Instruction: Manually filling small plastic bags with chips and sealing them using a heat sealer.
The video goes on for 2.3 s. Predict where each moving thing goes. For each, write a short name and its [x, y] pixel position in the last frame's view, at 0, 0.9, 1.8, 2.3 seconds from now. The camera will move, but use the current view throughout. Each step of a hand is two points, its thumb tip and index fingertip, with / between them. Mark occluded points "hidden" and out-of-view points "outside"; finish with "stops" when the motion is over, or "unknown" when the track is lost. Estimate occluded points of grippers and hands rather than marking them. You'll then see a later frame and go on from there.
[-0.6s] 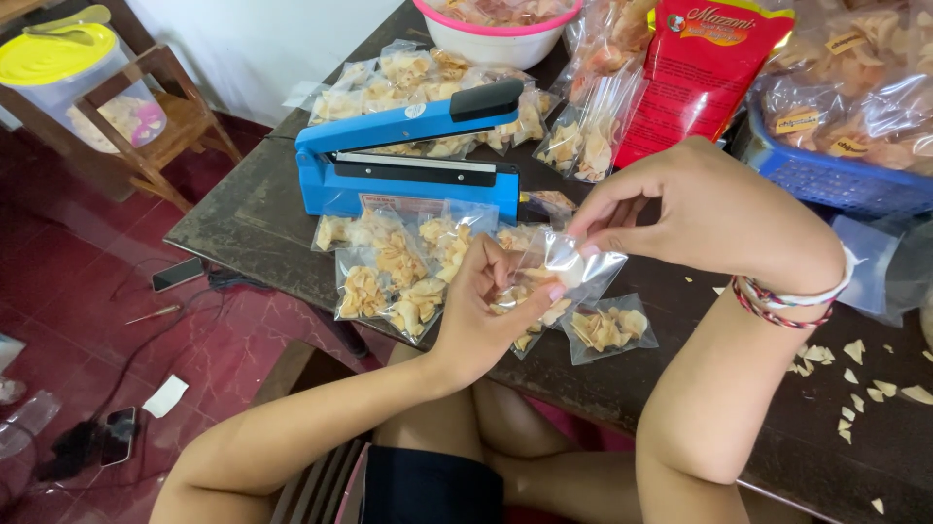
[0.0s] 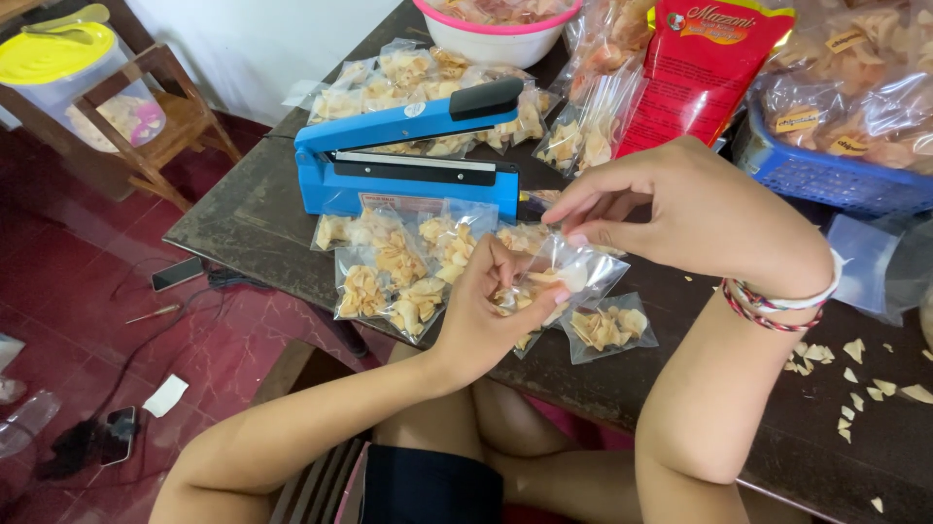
left hand: [557, 294]/[505, 288] [556, 294]/[504, 287] [546, 278]/[499, 277] [548, 278]/[499, 277]
right hand: [573, 239]/[546, 224] [592, 239]/[554, 220] [592, 234]/[570, 218] [604, 197]/[585, 177]

